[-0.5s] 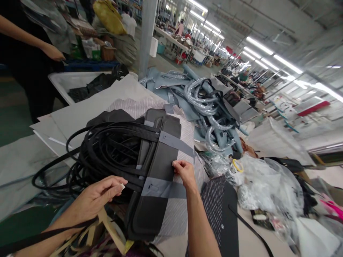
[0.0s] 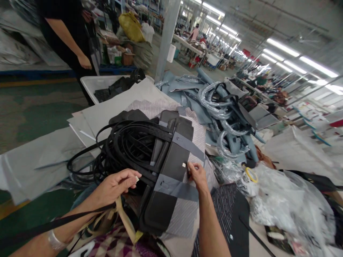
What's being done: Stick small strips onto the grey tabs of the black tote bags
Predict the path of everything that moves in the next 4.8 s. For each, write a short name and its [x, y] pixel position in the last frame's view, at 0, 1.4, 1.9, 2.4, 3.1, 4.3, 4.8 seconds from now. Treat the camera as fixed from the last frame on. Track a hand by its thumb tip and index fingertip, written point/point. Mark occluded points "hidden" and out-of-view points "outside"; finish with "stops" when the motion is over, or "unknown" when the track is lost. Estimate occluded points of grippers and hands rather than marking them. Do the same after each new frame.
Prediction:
black and grey tote bag panel: [178, 171] hidden [235, 218] [235, 218] [235, 218] hidden hidden
black and grey tote bag panel: hidden [181, 176] [181, 176] [181, 176] [181, 176] [237, 244] [231, 223]
long beige tape strip: [123, 213] [113, 254] [119, 241] [128, 230] [136, 218] [133, 246] outside
left hand: [138, 178]/[134, 187] [141, 222]/[130, 216] [150, 233]/[136, 219] [156, 202]/[150, 213] [156, 179]/[151, 186] [148, 221]/[137, 221] outside/[148, 238]

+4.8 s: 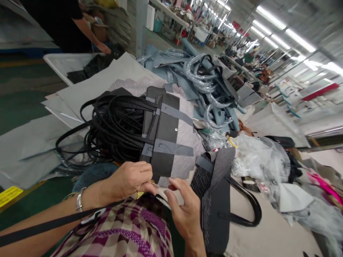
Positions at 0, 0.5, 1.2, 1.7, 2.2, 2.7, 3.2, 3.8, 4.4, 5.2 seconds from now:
black and grey tote bag panel: [171, 136] [171, 136] [171, 136] [171, 136] [173, 138] [208, 181] [208, 181] [208, 181] [208, 181] hidden
black and grey tote bag panel: hidden hidden hidden hidden hidden [167, 138] [167, 138] [167, 138] [167, 138] [193, 153]
long beige tape strip: [140, 194] [138, 189] [133, 178] [130, 182] [124, 185] [132, 188] [135, 187] [130, 181] [127, 183] [117, 187]
left hand: [158, 192]/[145, 185] [152, 172]/[147, 180] [147, 149]/[147, 155] [145, 152]/[144, 159] [136, 156]/[137, 162] [149, 164]/[143, 171] [151, 176]/[143, 177] [146, 153]/[145, 159] [141, 155]/[139, 162] [125, 154]/[124, 169]
right hand: [173, 191]/[171, 183] [158, 173]/[154, 175] [176, 128]/[175, 131] [172, 133]/[174, 133] [185, 145]/[181, 141] [240, 214]/[243, 216] [155, 174]/[150, 174] [173, 134]/[171, 136] [170, 133]/[177, 133] [209, 161]/[206, 158]

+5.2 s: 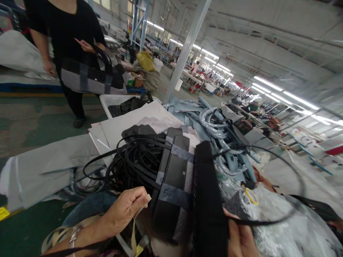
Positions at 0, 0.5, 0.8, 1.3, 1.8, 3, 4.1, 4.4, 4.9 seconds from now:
black and grey tote bag panel: [208, 203] outside outside outside outside hidden hidden hidden hidden
black and grey tote bag panel: [178, 178] [178, 178] [178, 178] [178, 178] [178, 178] [231, 248] [213, 213] stops
long beige tape strip: [134, 232] [142, 240] [146, 241] [143, 227] [142, 220] [153, 229] [141, 220] [139, 222] [136, 227]
left hand: [149, 194]/[140, 209] [164, 232]/[146, 224] [168, 239]/[150, 228] [165, 201]/[160, 209] [157, 191]/[154, 200] [172, 202]/[157, 213] [162, 194]/[157, 203] [159, 191]/[157, 199] [154, 196]/[151, 205]
right hand: [228, 220]/[224, 213] outside [166, 231]/[160, 226] [171, 201]/[168, 202] [185, 170]/[184, 173] outside [167, 198]/[163, 198] [185, 163]/[182, 164] [178, 161]/[180, 160]

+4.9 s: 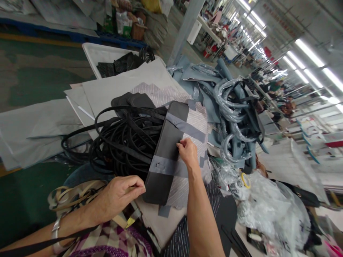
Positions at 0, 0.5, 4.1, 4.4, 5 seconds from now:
black and grey tote bag panel: [174, 151] [177, 151] [237, 211] stops
black and grey tote bag panel: hidden hidden [187, 148] [187, 148] [197, 150]
long beige tape strip: [119, 221] [113, 223] hidden hidden [126, 229]
left hand: [144, 187]/[140, 195] [133, 190]/[130, 198] unknown
right hand: [178, 144]/[180, 143] [146, 164]/[149, 156] [192, 138]/[191, 140] [193, 139]/[195, 142] [195, 157]/[190, 152]

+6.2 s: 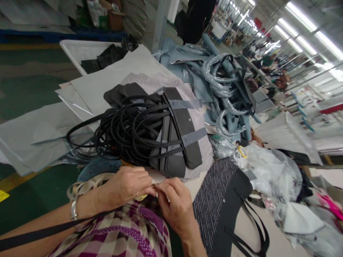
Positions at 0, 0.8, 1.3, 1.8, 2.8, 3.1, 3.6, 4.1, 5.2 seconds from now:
black and grey tote bag panel: [185, 126] [185, 126] [185, 126] [187, 123] [225, 206] [223, 198] stops
long beige tape strip: [141, 197] [139, 180] [137, 176] [136, 180] [141, 192] [142, 196] [142, 190] [139, 184] hidden
left hand: [157, 190]/[145, 192] [152, 156]/[151, 159] [149, 153]/[149, 157] [146, 154]/[146, 161] [160, 188]/[145, 186] [162, 194]/[146, 188] [158, 174]/[153, 181] [151, 160]/[148, 166] unknown
right hand: [161, 190]/[155, 190] [194, 122]/[192, 125] [186, 119]/[188, 120] [178, 141]/[178, 134] [238, 219]/[239, 215] [168, 191]/[163, 184] [162, 178]/[159, 182] [192, 128]/[193, 131] [177, 154]/[172, 151]

